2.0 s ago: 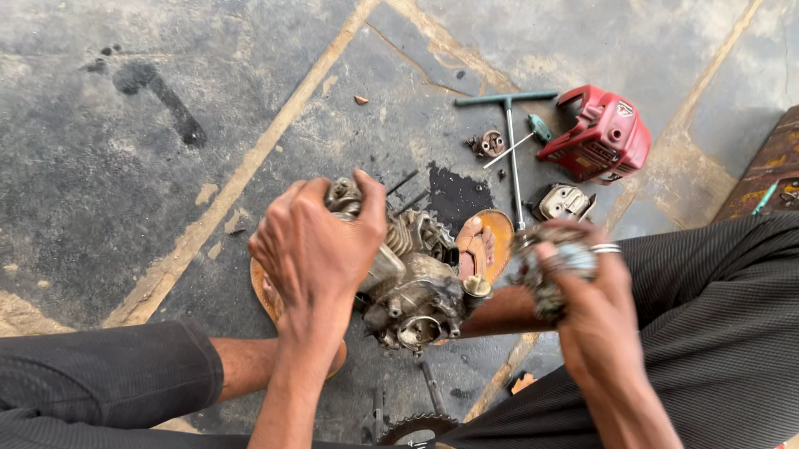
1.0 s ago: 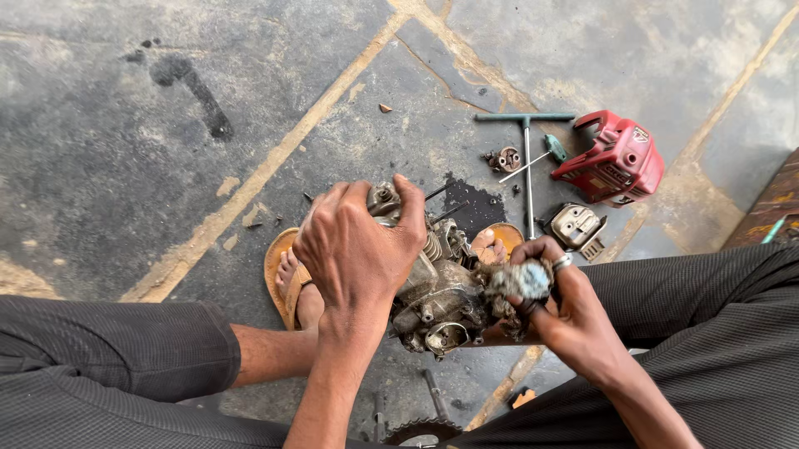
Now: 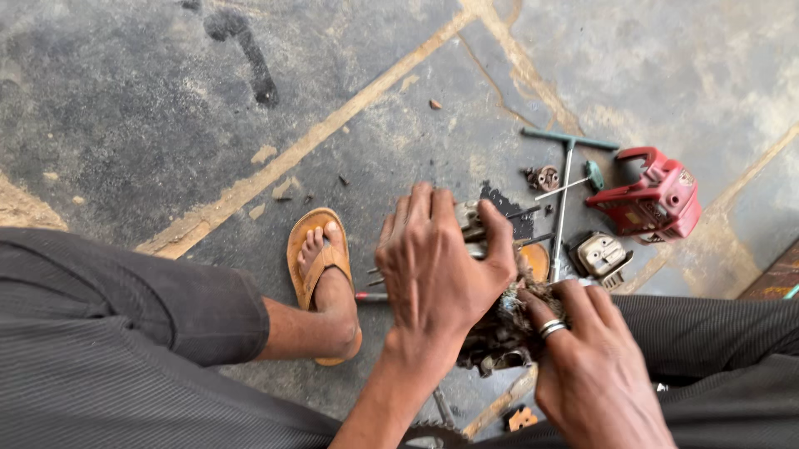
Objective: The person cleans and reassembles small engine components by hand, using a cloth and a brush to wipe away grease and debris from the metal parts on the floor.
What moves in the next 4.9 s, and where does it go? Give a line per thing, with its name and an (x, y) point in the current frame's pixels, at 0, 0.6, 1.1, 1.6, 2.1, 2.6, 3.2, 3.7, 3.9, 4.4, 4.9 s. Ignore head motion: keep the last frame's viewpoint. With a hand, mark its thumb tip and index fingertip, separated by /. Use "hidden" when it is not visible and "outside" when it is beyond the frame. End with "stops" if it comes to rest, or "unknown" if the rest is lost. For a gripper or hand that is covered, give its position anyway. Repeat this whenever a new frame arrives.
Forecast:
small metal engine block: (489, 294) (475, 294) (483, 295) (489, 298) (471, 294) (467, 300) (460, 295) (464, 300) (468, 297) (472, 290) (473, 284)
greasy grey cleaning rag: (527, 312) (622, 300) (660, 243) (565, 295) (497, 325) (584, 332) (507, 320) (545, 325) (521, 324) (511, 282) (516, 306)
left hand: (487, 208)/(458, 216) (493, 210)/(466, 224) (493, 211)/(464, 221) (490, 210)/(466, 222) (491, 209)/(467, 216) (489, 217)/(470, 223) (482, 212)/(464, 221) (474, 209)/(459, 217) (475, 209)/(458, 224) (472, 203)/(457, 215) (467, 207)/(454, 223)
right hand: (544, 342)/(528, 289) (603, 311)/(603, 259) (646, 242)/(683, 202) (583, 320)/(554, 269) (491, 366)/(470, 332) (581, 342)/(574, 306) (506, 359)/(487, 313) (547, 340)/(531, 300) (526, 367)/(510, 330) (495, 318)/(511, 276) (502, 330)/(509, 297)

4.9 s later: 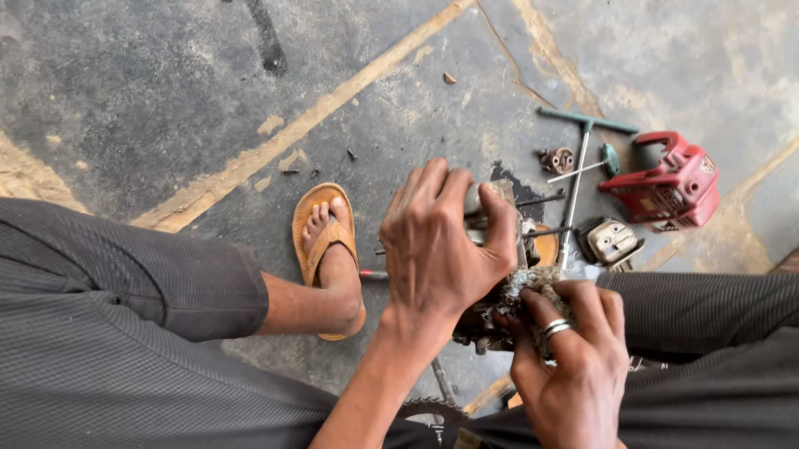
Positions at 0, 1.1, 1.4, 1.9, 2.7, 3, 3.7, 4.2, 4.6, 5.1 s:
greasy grey cleaning rag: (531, 299) (599, 287) (533, 289) (565, 282) (555, 347) (559, 336) (628, 351) (564, 366) (605, 360) (568, 348)
left hand: (489, 192)/(472, 208) (481, 204)/(467, 210) (481, 207)/(469, 213) (480, 206)/(465, 211) (471, 192)/(464, 209) (471, 185)/(461, 203) (459, 173)/(452, 199) (462, 170)/(455, 198) stops
right hand: (514, 324)/(524, 290) (593, 301)/(600, 267) (549, 312)/(529, 290) (555, 297)/(557, 271) (568, 378)/(544, 319) (564, 356)/(546, 315) (599, 331)/(640, 321) (556, 395)/(559, 363) (586, 373)/(608, 347) (553, 379)/(564, 347)

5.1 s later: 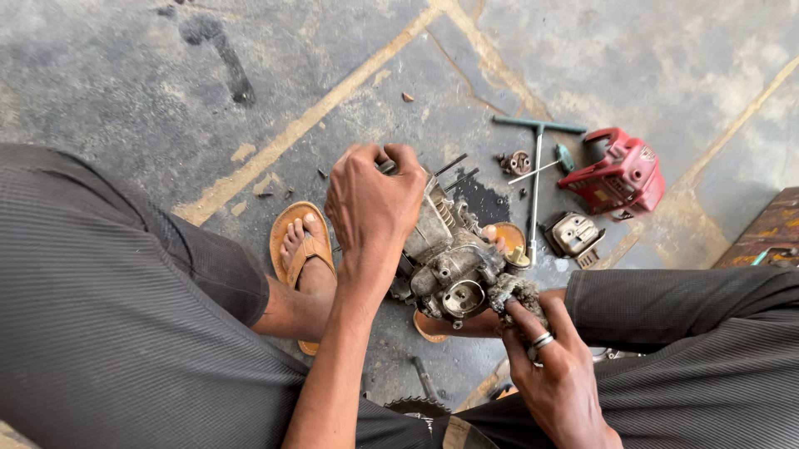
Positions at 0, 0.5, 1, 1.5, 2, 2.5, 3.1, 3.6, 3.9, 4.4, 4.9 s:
greasy grey cleaning rag: (516, 302) (524, 270) (554, 320) (535, 262) (526, 278) (517, 294) (554, 317) (566, 330) (571, 333) (573, 337) (584, 341)
left hand: (394, 151)/(398, 180) (386, 144)/(395, 186) (388, 149)/(393, 189) (391, 149)/(392, 187) (392, 152)/(391, 189) (394, 153)/(387, 184) (388, 157)/(383, 202) stops
right hand: (507, 332)/(511, 300) (523, 306)/(529, 273) (554, 329)/(545, 306) (507, 261)/(536, 239) (514, 271)/(537, 239) (515, 280)/(536, 242) (591, 289)/(585, 277) (572, 315)/(598, 288) (578, 318)/(605, 294) (577, 323)/(607, 302) (570, 350)/(628, 312)

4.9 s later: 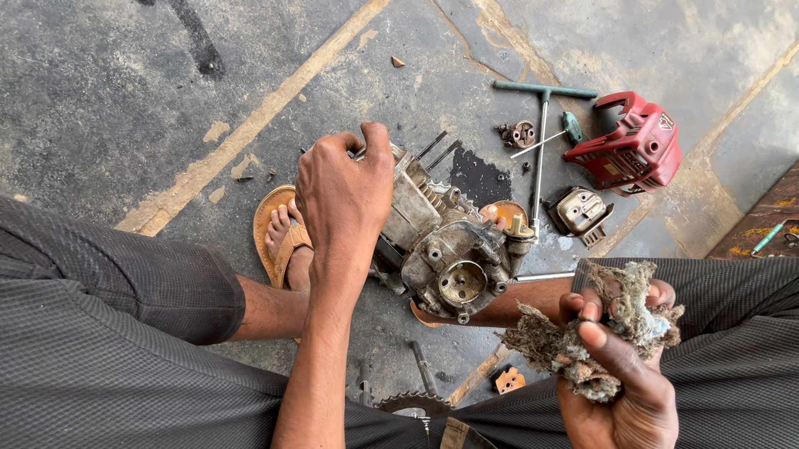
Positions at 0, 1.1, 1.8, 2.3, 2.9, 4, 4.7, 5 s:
small metal engine block: (427, 232) (426, 229) (426, 226) (427, 221) (426, 220) (417, 222) stops
greasy grey cleaning rag: (599, 329) (611, 315) (491, 316) (528, 324) (487, 277) (473, 290) (456, 276) (498, 270)
left hand: (371, 123)/(372, 178) (368, 124)/(374, 179) (366, 120)/(369, 177) (363, 118)/(372, 174) (357, 118)/(367, 168) (366, 115)/(378, 156) (363, 108)/(372, 149) (363, 110)/(378, 158)
right hand: (585, 341)/(651, 295) (580, 315)/(621, 283) (469, 346)/(462, 308) (514, 338)/(526, 310) (483, 324)/(481, 289) (479, 324)/(454, 299) (445, 290)/(439, 253) (472, 294)/(466, 259)

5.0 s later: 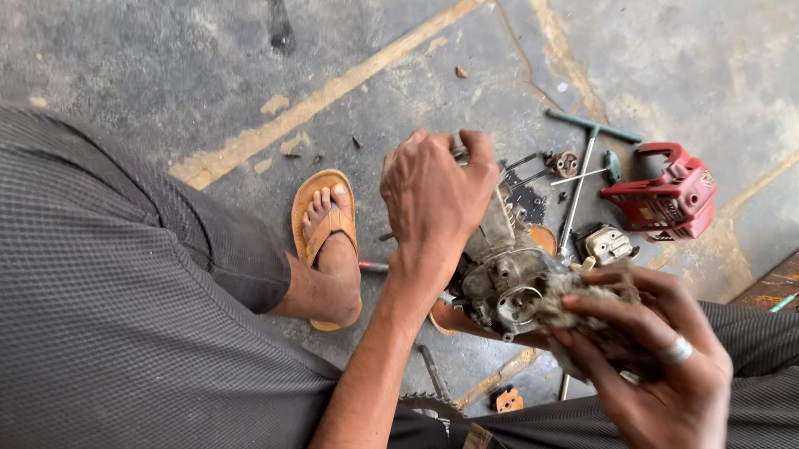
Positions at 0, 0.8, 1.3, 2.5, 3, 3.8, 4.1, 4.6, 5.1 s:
greasy grey cleaning rag: (589, 319) (562, 306) (627, 324) (609, 331) (547, 315) (525, 336) (588, 353) (506, 393) (513, 350)
left hand: (467, 136)/(461, 182) (460, 138)/(446, 166) (452, 137)/(451, 178) (450, 138)/(449, 171) (439, 138)/(451, 188) (451, 138)/(453, 179) (448, 141)/(455, 189) (450, 130)/(462, 181) (454, 132)/(449, 188)
right hand: (552, 337)/(559, 302) (552, 315)/(542, 277) (620, 295)/(640, 273) (589, 325)/(627, 306) (535, 346)/(540, 301) (508, 369)/(509, 317) (580, 373)/(586, 333) (507, 391)/(537, 361) (471, 371)/(510, 333)

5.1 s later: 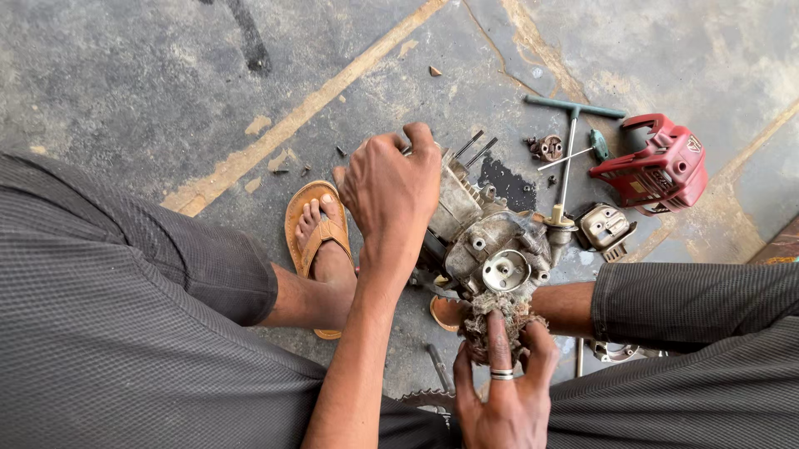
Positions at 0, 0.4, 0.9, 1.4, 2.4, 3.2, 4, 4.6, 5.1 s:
small metal engine block: (471, 224) (470, 220) (462, 228) (457, 239) (450, 244) (451, 242) (450, 239) (457, 237) (450, 245)
greasy grey cleaning rag: (497, 327) (496, 317) (515, 368) (501, 342) (536, 316) (544, 277) (543, 291) (552, 271) (558, 306)
right hand: (461, 353)/(491, 310) (465, 338)/(498, 301) (511, 368)/(523, 331) (484, 354)/(500, 313) (551, 342)/(521, 305) (520, 269)/(577, 247) (526, 303)/(575, 239) (531, 272)/(559, 235) (543, 324)/(568, 251)

